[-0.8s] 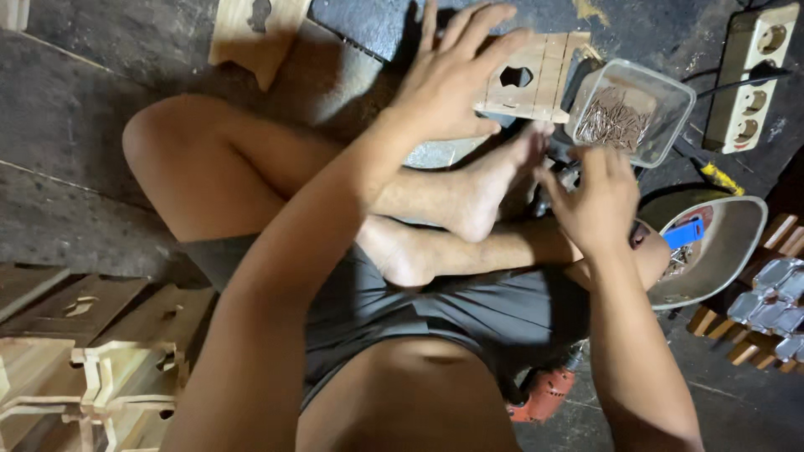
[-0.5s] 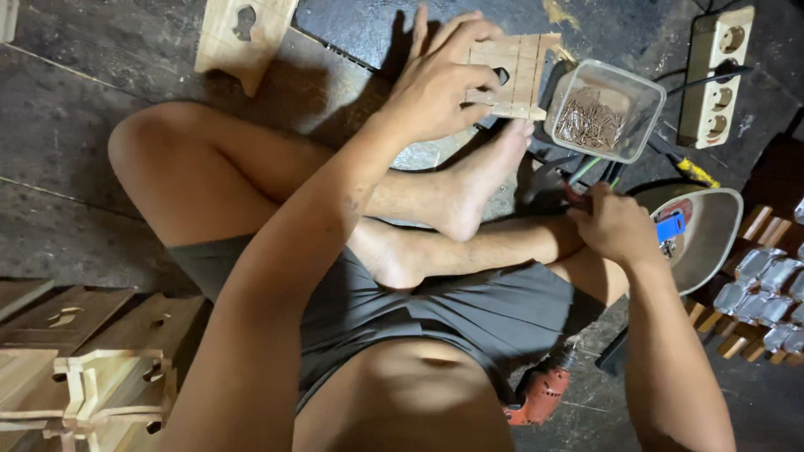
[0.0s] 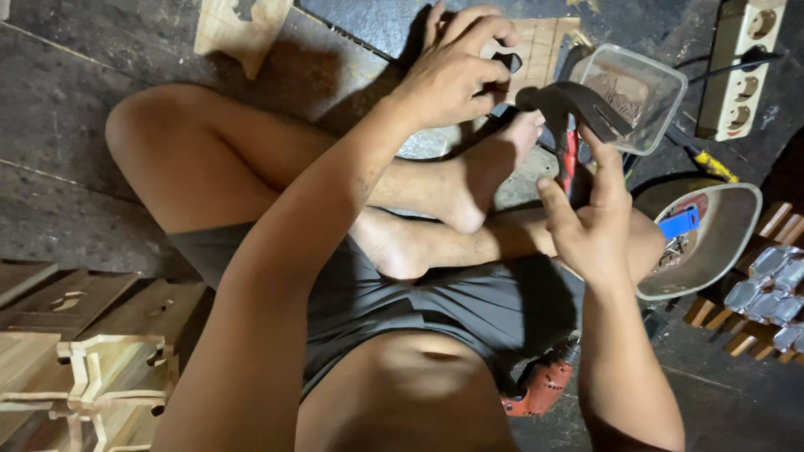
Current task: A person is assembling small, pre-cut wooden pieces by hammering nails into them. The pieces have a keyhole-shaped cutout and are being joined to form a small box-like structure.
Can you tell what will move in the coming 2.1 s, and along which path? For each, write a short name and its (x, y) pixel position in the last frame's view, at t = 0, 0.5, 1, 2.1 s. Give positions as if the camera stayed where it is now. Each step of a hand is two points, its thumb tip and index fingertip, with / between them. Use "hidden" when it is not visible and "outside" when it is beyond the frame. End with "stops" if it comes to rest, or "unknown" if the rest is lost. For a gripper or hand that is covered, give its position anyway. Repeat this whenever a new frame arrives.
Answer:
claw hammer with red and black handle: (569, 141) (538, 139) (540, 132) (538, 125)
left hand: (491, 98)/(496, 95) (496, 93)/(502, 85) (493, 98)/(506, 7) (481, 94)/(506, 7)
right hand: (546, 180)/(580, 131) (533, 178)/(558, 141) (531, 172)/(556, 136) (529, 173)/(550, 139)

